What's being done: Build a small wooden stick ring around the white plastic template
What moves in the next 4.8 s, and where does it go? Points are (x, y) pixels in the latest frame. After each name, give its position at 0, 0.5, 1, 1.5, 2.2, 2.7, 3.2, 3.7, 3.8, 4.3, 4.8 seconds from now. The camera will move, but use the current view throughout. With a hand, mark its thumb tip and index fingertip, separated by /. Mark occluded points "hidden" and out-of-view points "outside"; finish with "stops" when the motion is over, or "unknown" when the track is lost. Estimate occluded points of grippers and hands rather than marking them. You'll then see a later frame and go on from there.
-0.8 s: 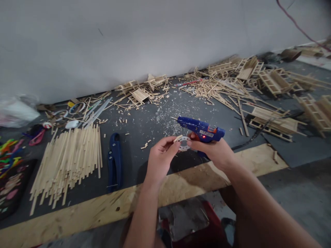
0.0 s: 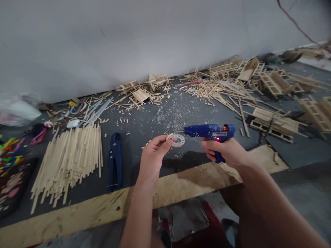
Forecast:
white plastic ring template: (176, 140) (177, 140) (177, 140) (179, 140) (179, 141) (187, 138) (186, 141) (185, 142) (185, 142) (186, 142) (179, 137)
blue hot glue gun: (211, 134) (210, 134) (209, 134) (215, 132) (203, 122) (200, 124) stops
left hand: (171, 141)/(173, 138) (171, 140)/(173, 137) (171, 141)/(173, 136) (174, 140)/(174, 137) (174, 140)/(175, 136) (181, 141)/(182, 136) (175, 140)/(174, 134) (177, 140)/(177, 137) (177, 141)/(177, 137) (176, 141)/(175, 135) (176, 141)/(175, 138)
right hand: (200, 144)/(209, 148) (200, 145)/(206, 149) (200, 145)/(206, 149) (208, 144)/(214, 148) (214, 121)/(212, 124) (189, 144)/(188, 139) (186, 144)/(187, 143) (186, 145)/(187, 146) (186, 145)/(187, 146) (186, 144)/(186, 144) (188, 142)/(186, 137)

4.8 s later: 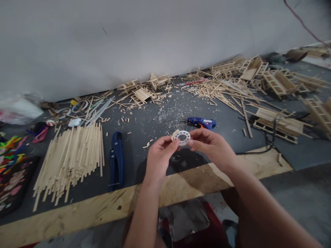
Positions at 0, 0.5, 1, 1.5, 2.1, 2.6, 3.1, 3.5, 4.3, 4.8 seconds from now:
white plastic ring template: (182, 137) (145, 127) (136, 128) (136, 131) (157, 136) (171, 138) (179, 142) (176, 142) (179, 145) (182, 146)
short wooden stick piece: hidden hidden hidden hidden (170, 149) (188, 138) (191, 137) (193, 134) (190, 137) (189, 139)
left hand: (178, 141)/(177, 138) (144, 131)/(143, 132) (135, 132)/(135, 133) (134, 135)/(134, 136) (155, 140)/(155, 140) (169, 140)/(169, 140) (174, 142)/(175, 141) (171, 142)/(172, 139) (174, 144)/(175, 141) (179, 145)/(179, 141)
right hand: (190, 141)/(188, 137) (162, 159)/(158, 151) (143, 152)/(142, 147) (141, 151)/(144, 151) (171, 144)/(171, 149) (191, 138)/(188, 137) (194, 137)/(193, 137) (196, 133)/(196, 134) (191, 141)/(191, 138) (192, 140)/(192, 138)

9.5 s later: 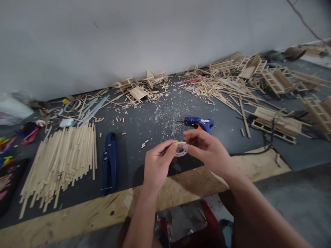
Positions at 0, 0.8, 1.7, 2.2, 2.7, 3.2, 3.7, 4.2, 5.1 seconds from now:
white plastic ring template: (180, 149) (181, 149) (181, 151) (180, 147) (182, 146) (179, 145) (175, 144) (171, 143) (172, 143)
blue hot glue gun: (200, 123) (200, 123) (200, 123) (200, 123) (200, 123) (200, 123) (200, 122) (212, 133) (211, 136)
short wooden stick piece: (182, 143) (182, 143) (182, 144) (181, 141) (183, 140) (179, 137) (175, 137) (169, 135) (169, 134)
left hand: (177, 145)/(180, 142) (178, 145)/(180, 142) (179, 145)/(181, 145) (174, 143)/(176, 140) (177, 144)/(178, 139) (175, 142)/(176, 139) (170, 142)/(172, 138) (165, 141)/(168, 138) (166, 140)/(169, 138)
right hand: (185, 147)/(183, 137) (186, 146)/(183, 144) (185, 146)/(183, 146) (185, 146)/(183, 145) (187, 143)/(185, 143) (202, 133)/(201, 133) (201, 133)/(208, 126) (200, 141)/(202, 144) (198, 147)/(205, 150)

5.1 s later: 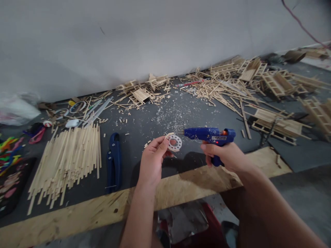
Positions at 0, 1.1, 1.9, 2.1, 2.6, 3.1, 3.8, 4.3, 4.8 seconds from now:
white plastic ring template: (174, 143) (173, 142) (146, 131) (144, 131) (149, 134) (155, 135) (154, 141) (161, 141) (167, 144)
blue hot glue gun: (212, 136) (213, 137) (207, 127) stops
left hand: (168, 140)/(171, 138) (168, 140)/(171, 139) (143, 130)/(144, 130) (140, 129)/(141, 129) (144, 132)/(147, 131) (149, 134)/(152, 131) (149, 141)/(152, 139) (157, 141)/(155, 133) (162, 142)/(161, 136)
right hand: (199, 147)/(206, 150) (202, 147)/(208, 150) (187, 145)/(183, 142) (160, 158)/(155, 152) (149, 155)/(147, 143) (149, 149)/(145, 148) (163, 157)/(159, 160) (179, 137)/(179, 138) (181, 142)/(181, 139)

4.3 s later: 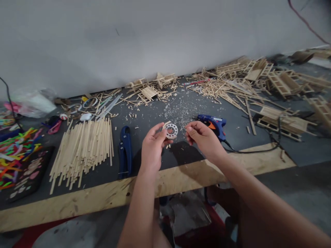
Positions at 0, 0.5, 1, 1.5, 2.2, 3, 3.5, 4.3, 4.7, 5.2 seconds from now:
white plastic ring template: (171, 131) (176, 134) (178, 137) (178, 141) (179, 141) (180, 142) (180, 139) (184, 140) (185, 139) (177, 137)
short wooden stick piece: (186, 130) (188, 131) (184, 128) (187, 131) (182, 134) (182, 135) (182, 132) (185, 134) (186, 134) (177, 129)
left hand: (167, 130)/(165, 124) (172, 132)/(170, 127) (175, 133)/(174, 129) (175, 135)/(173, 134) (176, 136)/(178, 133) (178, 136)/(179, 134) (177, 134)/(177, 131) (183, 134)/(184, 133) (184, 135)/(185, 133) (173, 131)/(174, 129)
right hand: (188, 128)/(187, 129) (189, 132)/(189, 130) (190, 130)/(186, 128) (190, 131)/(189, 130) (185, 135)/(184, 134) (184, 135)/(184, 135) (185, 138)/(183, 137) (187, 134)/(186, 135) (188, 135)/(186, 136) (221, 121)/(221, 123)

